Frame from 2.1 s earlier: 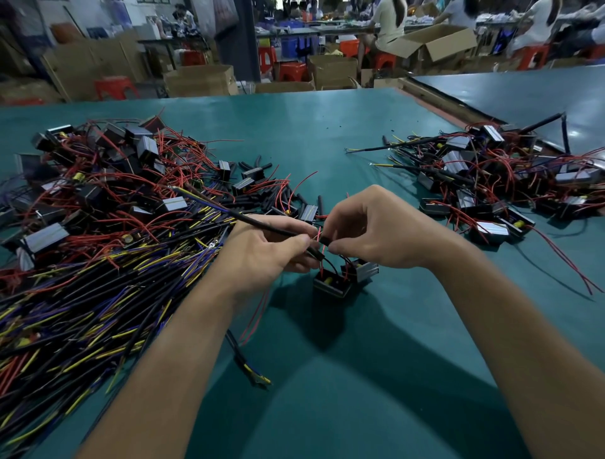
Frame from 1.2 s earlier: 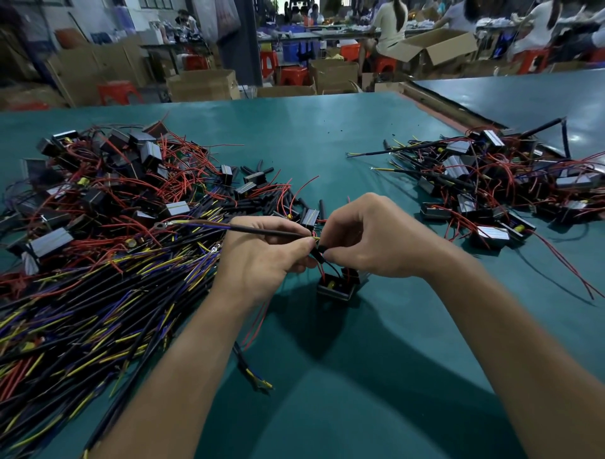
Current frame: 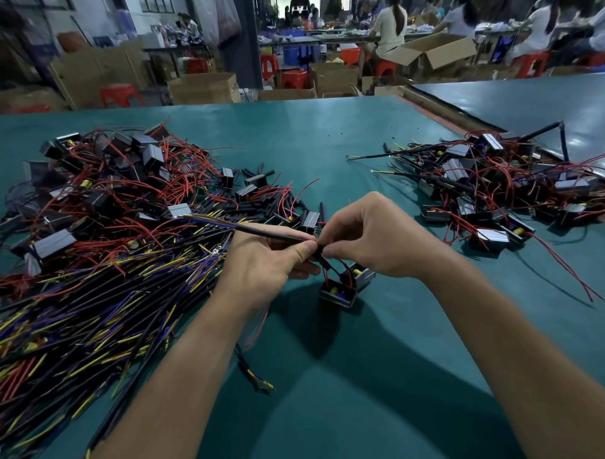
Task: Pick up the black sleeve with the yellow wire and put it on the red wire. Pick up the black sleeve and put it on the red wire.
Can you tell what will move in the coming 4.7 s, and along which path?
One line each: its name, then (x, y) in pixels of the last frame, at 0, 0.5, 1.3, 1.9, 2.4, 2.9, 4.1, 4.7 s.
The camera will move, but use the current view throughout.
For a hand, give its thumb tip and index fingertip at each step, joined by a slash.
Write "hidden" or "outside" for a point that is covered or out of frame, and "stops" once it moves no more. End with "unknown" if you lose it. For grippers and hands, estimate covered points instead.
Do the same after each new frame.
module pair with long black cable: (343, 287) (342, 287) (338, 288) (349, 275) hidden hidden hidden hidden
small module with sleeved yellow-tipped lead: (310, 221) (310, 221) (310, 221) (310, 221) (310, 221) (310, 221) (324, 230) (379, 192)
left hand: (311, 245)/(318, 241) (310, 241)/(317, 241) (313, 240)/(317, 244) (316, 234)/(309, 236) (311, 241)/(312, 250) (319, 262)/(316, 259) (312, 262)/(304, 245) (281, 257)/(268, 238)
right hand: (323, 249)/(319, 248) (324, 254)/(323, 246) (315, 257)/(321, 249) (323, 238)/(337, 257) (441, 142)/(454, 145) (353, 194)/(353, 170) (325, 232)/(324, 217) (387, 192)/(388, 178)

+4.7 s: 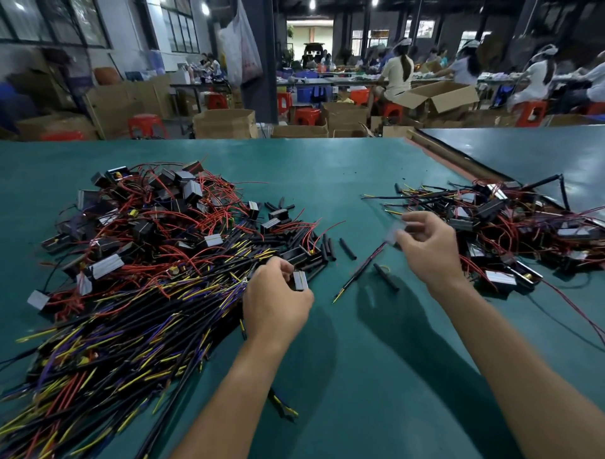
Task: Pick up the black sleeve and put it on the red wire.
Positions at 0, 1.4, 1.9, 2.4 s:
small module with sleeved yellow-tipped lead: (395, 234) (430, 246) (430, 246) hidden
black and silver module with wires: (299, 280) (342, 266) (373, 270) hidden
left hand: (305, 288)/(293, 271) (324, 290)/(332, 268) (322, 265)/(322, 269) (316, 277)/(315, 273)
right hand: (402, 234)/(403, 220) (328, 263)/(323, 260) (350, 267)/(338, 261) (415, 229)/(442, 198)

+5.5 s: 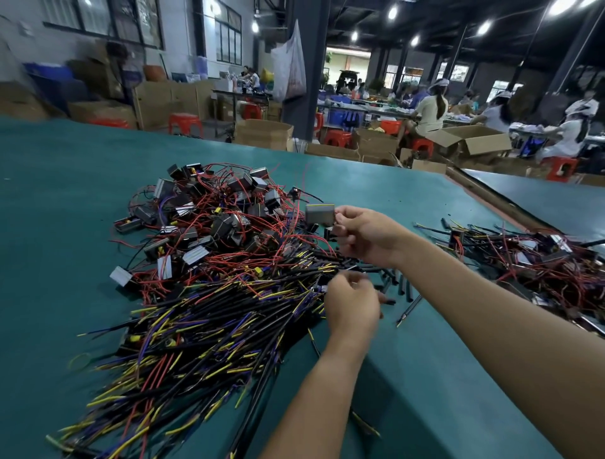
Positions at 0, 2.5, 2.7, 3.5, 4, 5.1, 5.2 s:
module with yellow capacitor and red wires: (320, 214) hidden (389, 325) (366, 308) (379, 295) (334, 315) (334, 315)
wired module pair with red leads: hidden (347, 185) (368, 180) (428, 330) hidden (394, 321) (394, 321)
right hand: (333, 219)/(333, 218) (335, 167)/(339, 174) (363, 164)/(369, 155) (404, 276)/(416, 228) (368, 313)/(378, 273) (395, 316)/(394, 308) (396, 322)/(394, 304)

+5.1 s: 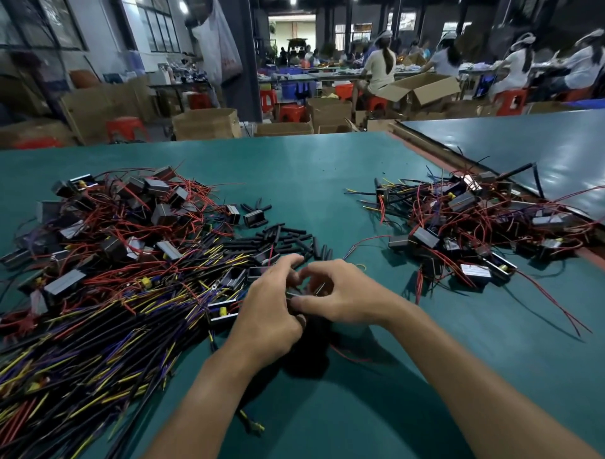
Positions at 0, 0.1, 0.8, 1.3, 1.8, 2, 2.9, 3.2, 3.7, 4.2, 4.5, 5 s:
wired module pair with red leads: (295, 303) (296, 302) (341, 327) (326, 341) (313, 335) (312, 337) (320, 370) (322, 380) (322, 380) (318, 387) (330, 365) (334, 324)
left hand: (298, 316)/(306, 259) (299, 314)/(297, 255) (294, 320)/(303, 287) (307, 297)/(301, 291) (284, 294)/(297, 276) (272, 295)/(298, 277) (329, 333)/(326, 319) (305, 362)/(327, 329) (317, 362)/(325, 333) (302, 386)/(324, 342) (309, 346)/(316, 337) (298, 299)/(308, 292)
right hand: (292, 298)/(295, 288) (294, 304)/(295, 285) (349, 337)/(333, 313) (314, 290)/(324, 305) (314, 309)/(313, 311) (313, 322)/(307, 320) (326, 263)/(317, 249) (324, 268)/(317, 266) (327, 268)/(321, 274) (324, 269)/(323, 271) (333, 251)/(335, 254) (338, 234)/(341, 249)

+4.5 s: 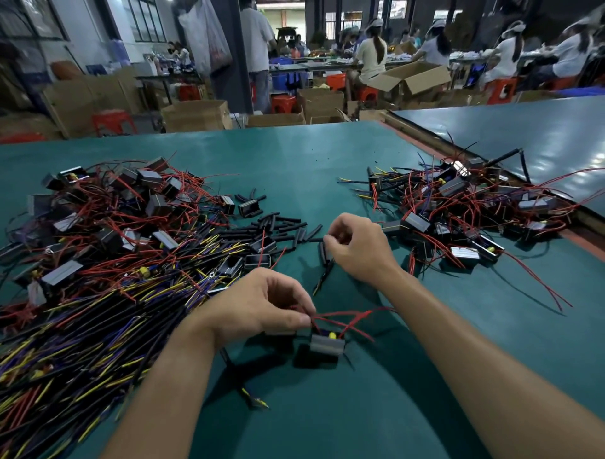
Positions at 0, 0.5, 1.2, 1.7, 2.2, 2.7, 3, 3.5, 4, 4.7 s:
wired module pair with red leads: (327, 344) (331, 307) (339, 319) (339, 305) (341, 306) (337, 306) (333, 302) (333, 301) (339, 307) (349, 306)
short black sleeve: hidden hidden hidden hidden hidden hidden hidden hidden (319, 241) (324, 257)
left hand: (307, 327)/(313, 318) (295, 283)/(305, 276) (323, 311)/(319, 306) (318, 283)/(319, 285) (323, 286)/(321, 291) (322, 285)/(319, 290) (314, 281)/(312, 287) (312, 281)/(311, 286) (320, 291)/(327, 288) (325, 303)/(332, 296)
right hand: (327, 237)/(330, 240) (333, 220)/(335, 235) (328, 233)/(318, 236) (292, 221)/(288, 220) (286, 220)/(288, 222) (267, 208)/(267, 218) (258, 202)/(266, 207) (252, 217)/(266, 216) (316, 243)/(321, 255) (328, 261)/(323, 258)

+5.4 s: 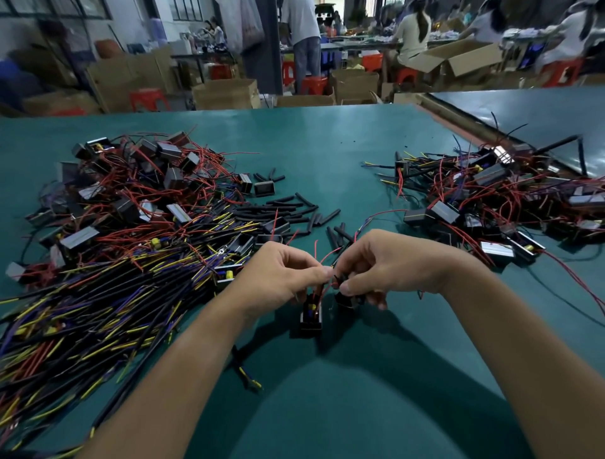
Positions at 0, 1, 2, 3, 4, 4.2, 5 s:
short black sleeve: hidden hidden hidden hidden (338, 257) (334, 262) (329, 272)
left hand: (332, 272)/(329, 283) (327, 272)/(325, 282) (321, 271)/(322, 277) (319, 264)/(318, 269) (326, 264)/(327, 262) (328, 268)/(328, 265) (335, 287)/(330, 269)
right hand: (340, 290)/(339, 290) (337, 304)/(339, 306) (340, 288)/(337, 289) (345, 301)/(329, 296) (334, 237)/(334, 238) (332, 246)/(331, 246) (332, 265)/(329, 267)

